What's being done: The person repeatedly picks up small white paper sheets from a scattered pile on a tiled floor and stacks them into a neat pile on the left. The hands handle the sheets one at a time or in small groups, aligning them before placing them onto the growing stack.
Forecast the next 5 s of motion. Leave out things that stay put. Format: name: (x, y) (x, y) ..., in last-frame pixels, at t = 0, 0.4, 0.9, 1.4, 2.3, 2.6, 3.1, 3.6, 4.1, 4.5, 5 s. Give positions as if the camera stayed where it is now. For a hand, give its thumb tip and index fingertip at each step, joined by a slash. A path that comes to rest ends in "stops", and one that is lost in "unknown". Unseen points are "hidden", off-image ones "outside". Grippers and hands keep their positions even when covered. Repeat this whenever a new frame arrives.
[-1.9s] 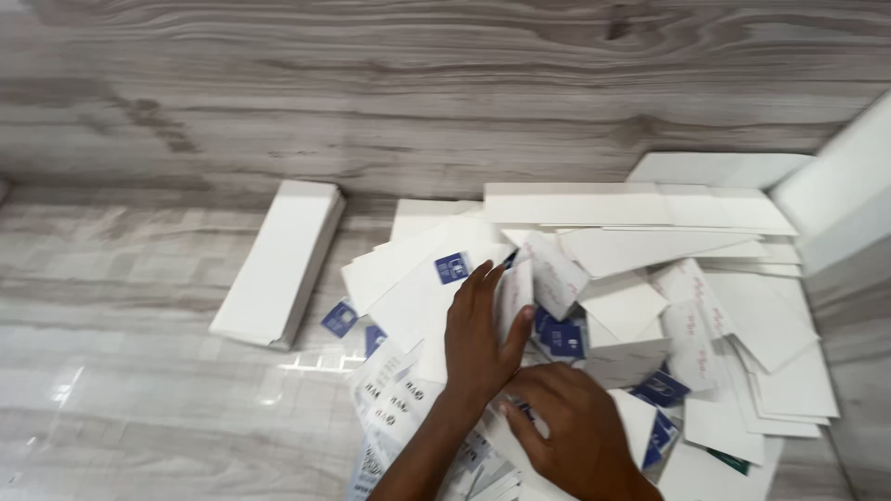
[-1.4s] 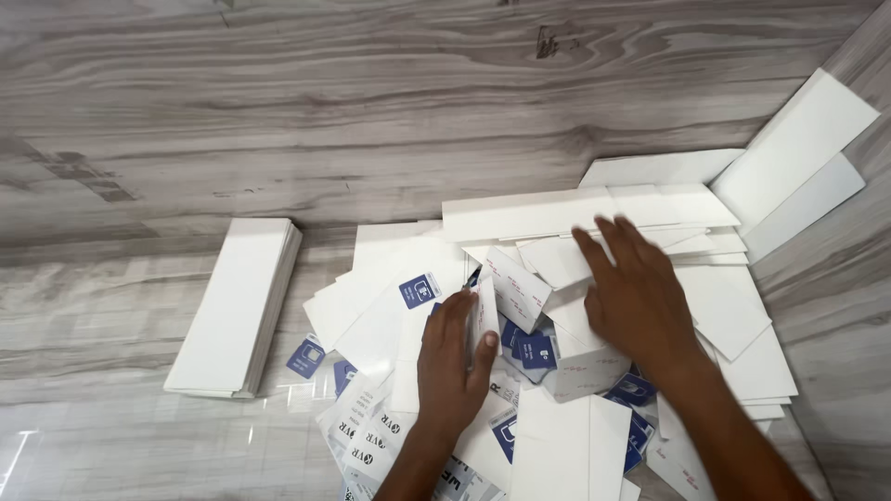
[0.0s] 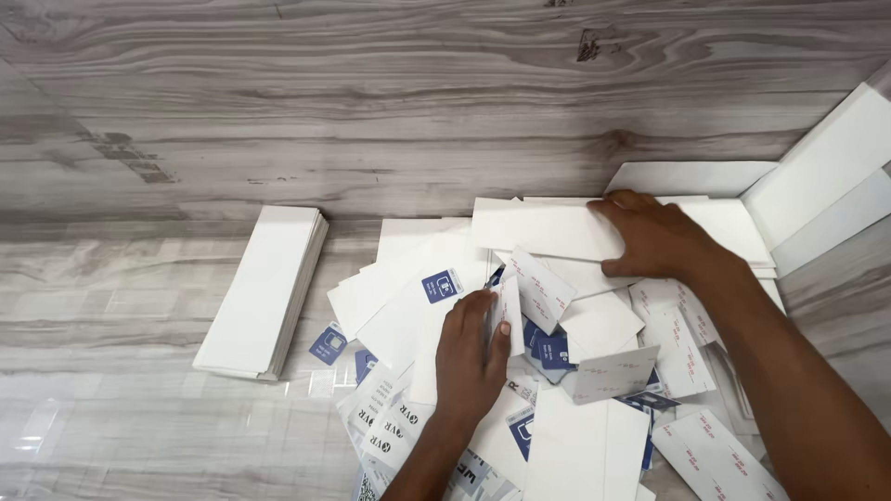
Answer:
bunch of white sheets with purple scribble: (578, 230) (580, 221) (553, 125) (701, 280) (537, 369) (432, 411) (428, 473) (439, 471) (571, 378) (538, 371) (562, 333)
left hand: (503, 322)/(490, 296) (501, 323)/(490, 295) (497, 324)/(487, 296) (479, 310)/(485, 296) (482, 312)/(487, 298) (488, 321)/(489, 299) (478, 322)/(488, 300) (483, 318)/(491, 303) (479, 309)/(491, 298) (484, 313)/(494, 301) (556, 446)/(546, 290)
right hand: (607, 275)/(594, 203) (614, 274)/(609, 191) (568, 231)/(620, 105) (623, 379)/(652, 249) (542, 438)/(597, 287) (499, 483)/(486, 346) (490, 472)/(485, 391) (502, 453)/(512, 409) (590, 362)/(524, 342) (552, 366)/(526, 351) (547, 345)/(535, 327)

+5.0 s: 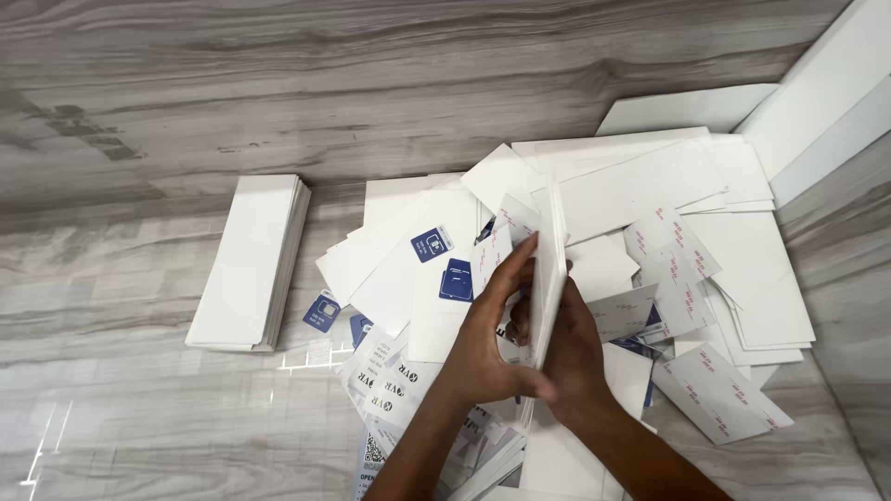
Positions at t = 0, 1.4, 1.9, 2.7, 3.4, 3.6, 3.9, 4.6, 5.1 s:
bunch of white sheets with purple scribble: (547, 285) (442, 301) (441, 303) (443, 299) (526, 290) (546, 293) (558, 309) (576, 335) (576, 307)
small bunch of long white sheets: (633, 186) (615, 193) (611, 197) (623, 139) (547, 284) (568, 279) hidden hidden hidden
left hand: (543, 400)/(528, 242) (397, 276)/(455, 244) (397, 277)/(454, 245) (415, 286)/(460, 238) (550, 383)/(514, 243) (560, 385)/(521, 248) (571, 398)/(523, 257) (573, 420)/(546, 264) (570, 402)/(543, 270)
right hand: (534, 299)/(522, 282) (591, 249)/(578, 179) (589, 246)/(577, 172) (591, 201)/(647, 48) (536, 376)/(534, 244) (547, 381)/(549, 251) (553, 408)/(552, 262) (543, 423)/(534, 282) (560, 387)/(557, 272)

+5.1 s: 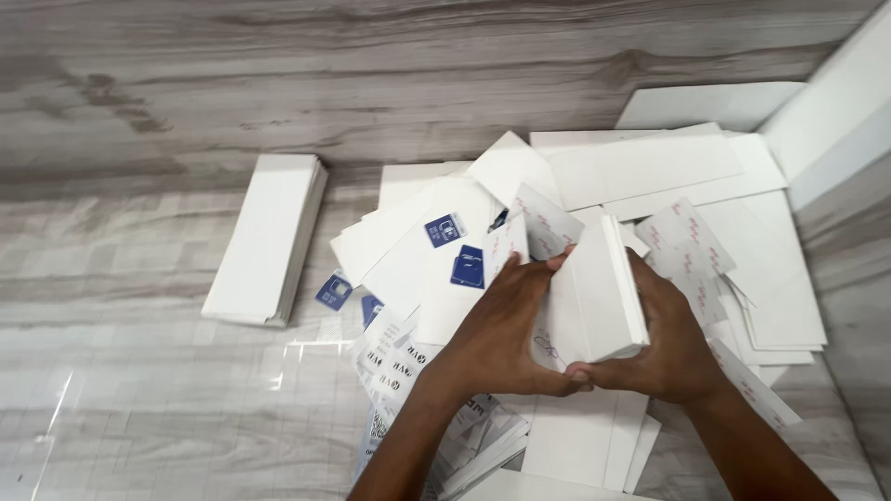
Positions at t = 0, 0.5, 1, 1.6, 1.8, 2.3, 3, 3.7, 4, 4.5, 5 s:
bunch of white sheets with purple scribble: (593, 296) (599, 268) (424, 210) (261, 217) (258, 223) (260, 234) (243, 236) (243, 239) (240, 238) (242, 236) (247, 233)
left hand: (581, 391)/(560, 259) (581, 367)/(553, 248) (449, 280)/(377, 198) (296, 259)/(223, 223) (294, 260)/(233, 233) (303, 258)/(231, 226) (319, 186)/(258, 183) (315, 190)/(260, 186) (319, 195)/(249, 173) (315, 196)/(256, 175) (318, 197)/(262, 178)
right hand: (573, 375)/(575, 261) (608, 297)/(583, 229) (484, 444)/(473, 403) (479, 444)/(470, 403) (480, 445)/(470, 404) (479, 445)/(469, 404) (475, 449)/(467, 407) (474, 443)/(466, 404) stops

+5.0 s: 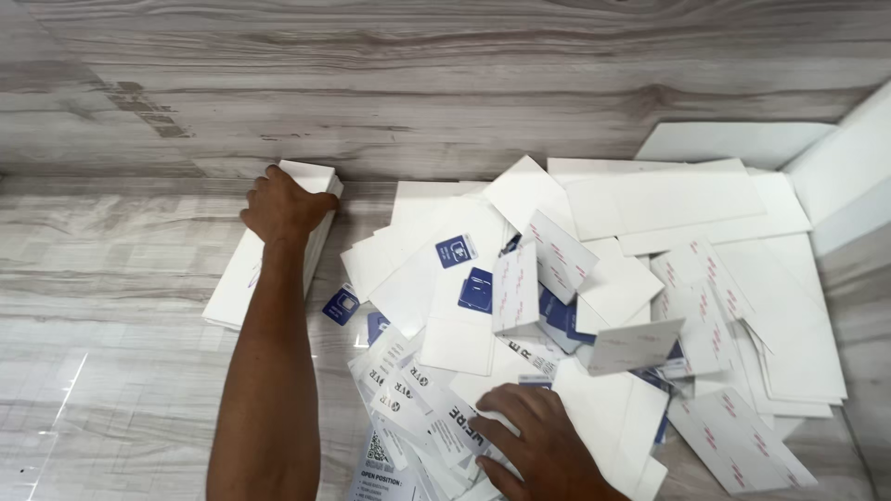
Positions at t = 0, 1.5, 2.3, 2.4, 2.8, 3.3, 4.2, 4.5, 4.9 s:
thin bunch of long white sheets: (665, 199) (665, 199) (665, 199) (665, 199) (661, 191) (671, 177) (588, 344) (584, 351) (559, 336)
left hand: (335, 210)/(283, 189) (478, 295)/(472, 264) stops
right hand: (482, 465)/(475, 426) (486, 467)/(479, 428) (731, 229)/(733, 177) (719, 238)/(723, 168) (688, 242)/(704, 181) (720, 185)/(737, 178) (594, 378)/(602, 355) (587, 388)/(589, 367) (559, 379)/(559, 380)

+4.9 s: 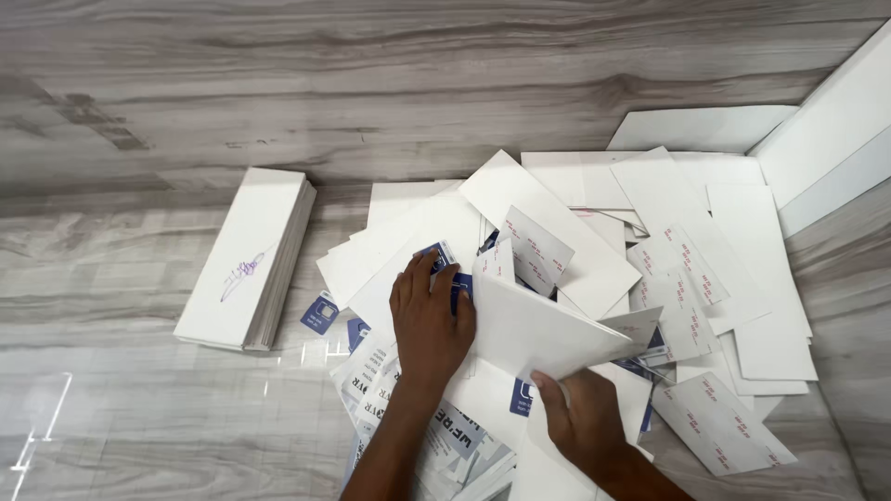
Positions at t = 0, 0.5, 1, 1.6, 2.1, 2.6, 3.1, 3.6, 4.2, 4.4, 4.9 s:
thin bunch of long white sheets: (540, 331) (539, 311) (517, 307) (479, 327) (474, 303) (469, 278) (469, 275) (477, 331) (509, 309) (527, 331) (503, 293)
few glossy white sheets: (551, 232) (551, 232) (551, 232) (551, 232) (551, 232) (542, 224) (579, 173) (498, 338) hidden hidden hidden
left hand: (459, 296)/(450, 268) (449, 285)/(442, 262) (559, 373)/(457, 282) (543, 353)/(453, 273) (536, 342)/(449, 273) (520, 329)/(444, 270) (520, 328)/(451, 269) (495, 372)/(473, 273) (493, 410)/(488, 283) (531, 415)/(493, 284) (532, 363)/(477, 280)
right hand: (540, 374)/(541, 375) (539, 364)/(542, 363) (535, 378)/(525, 362) (517, 407)/(510, 363) (560, 288)/(576, 205) (553, 305)/(562, 213) (585, 281)/(612, 174) (495, 412)/(511, 303) (490, 405)/(506, 345) (504, 399)/(517, 348) (520, 390)/(524, 367)

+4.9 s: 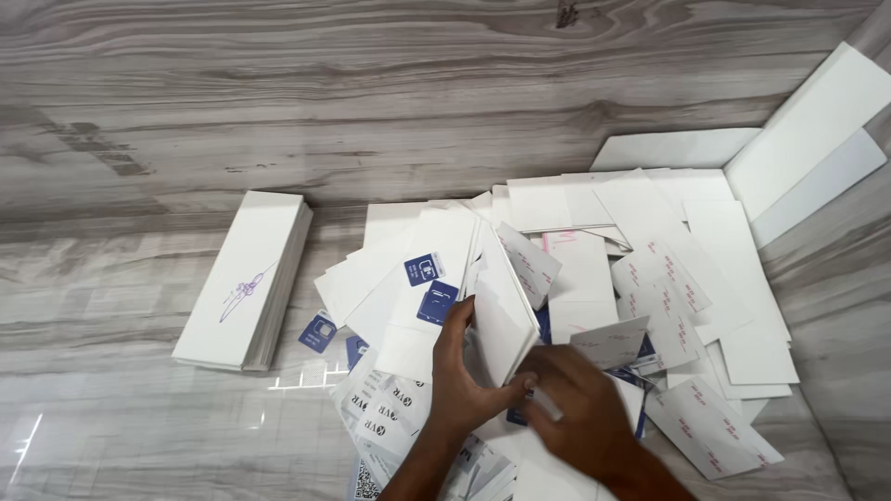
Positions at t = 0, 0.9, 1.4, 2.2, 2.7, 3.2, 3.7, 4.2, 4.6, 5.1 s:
thin bunch of long white sheets: (503, 306) (475, 294) (468, 291) (464, 289) (460, 290) (458, 291) (458, 289) (458, 290) (458, 288) (447, 294)
several long white sheets: (568, 203) (577, 203) (576, 214) (578, 219) (580, 214) (573, 219) (598, 218) (600, 221) (593, 210) (732, 351)
left hand: (532, 375)/(478, 295) (520, 362)/(467, 293) (516, 357)/(464, 292) (511, 356)/(461, 289) (510, 355)/(464, 291) (509, 355)/(463, 291) (507, 353)/(460, 287) stops
right hand: (520, 401)/(524, 379) (564, 243)/(559, 177) (560, 262)/(569, 192) (575, 267)/(564, 193) (581, 253)/(583, 197) (548, 263)/(553, 185) (585, 288)/(573, 200) (686, 250)/(659, 202) (671, 230)/(654, 195) (662, 285)/(634, 237)

